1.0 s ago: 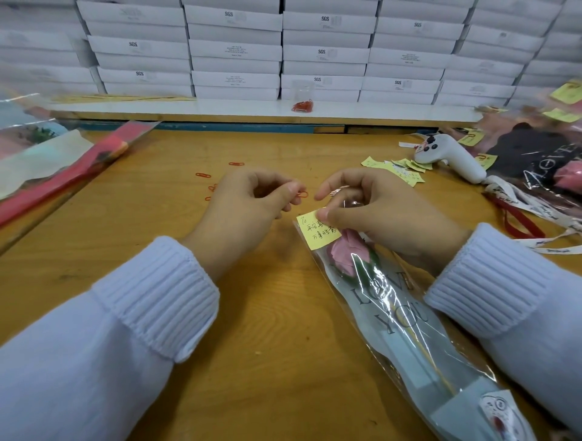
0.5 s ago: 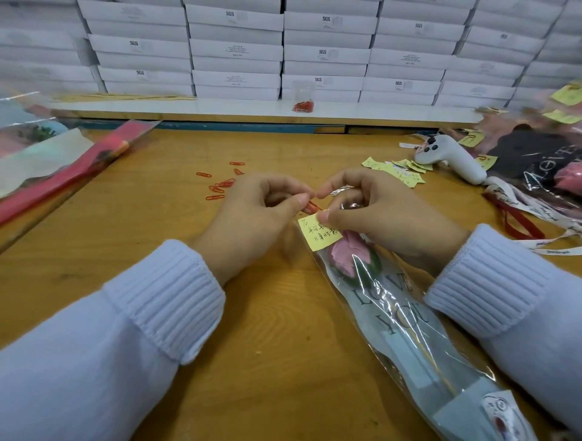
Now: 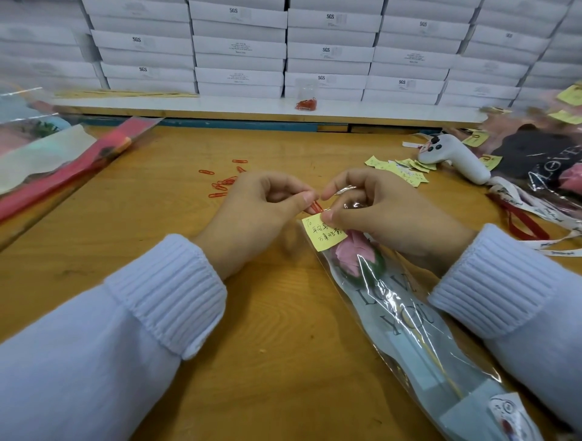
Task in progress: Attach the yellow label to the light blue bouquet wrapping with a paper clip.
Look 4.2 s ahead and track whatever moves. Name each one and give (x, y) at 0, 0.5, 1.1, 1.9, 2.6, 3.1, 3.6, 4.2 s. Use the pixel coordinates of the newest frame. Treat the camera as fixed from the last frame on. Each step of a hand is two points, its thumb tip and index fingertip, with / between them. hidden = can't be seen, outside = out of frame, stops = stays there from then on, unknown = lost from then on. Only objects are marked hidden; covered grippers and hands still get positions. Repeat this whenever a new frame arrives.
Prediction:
pink flower bouquet in light blue wrapping: (420, 338) (419, 332) (416, 331) (411, 330) (402, 321) (400, 310) (360, 253) (373, 224)
yellow handwritten label: (323, 232) (332, 225) (333, 224) (329, 218) (322, 208) (320, 188) (255, 162) (253, 173)
red paper clip: (316, 207) (326, 211) (331, 215) (337, 211) (329, 197) (330, 177) (262, 150) (254, 159)
left hand: (313, 192)/(321, 196) (327, 197)/(331, 197) (322, 205)/(314, 191) (321, 203)/(310, 190) (310, 186)/(304, 179) (371, 247)/(368, 235) (320, 198)/(316, 191) (317, 190)/(311, 180)
right hand: (317, 221)/(318, 200) (323, 208)/(324, 199) (319, 209)/(315, 201) (328, 206)/(326, 204) (334, 196)/(334, 203) (337, 174)/(338, 178) (346, 240)/(351, 221) (424, 265)/(402, 218)

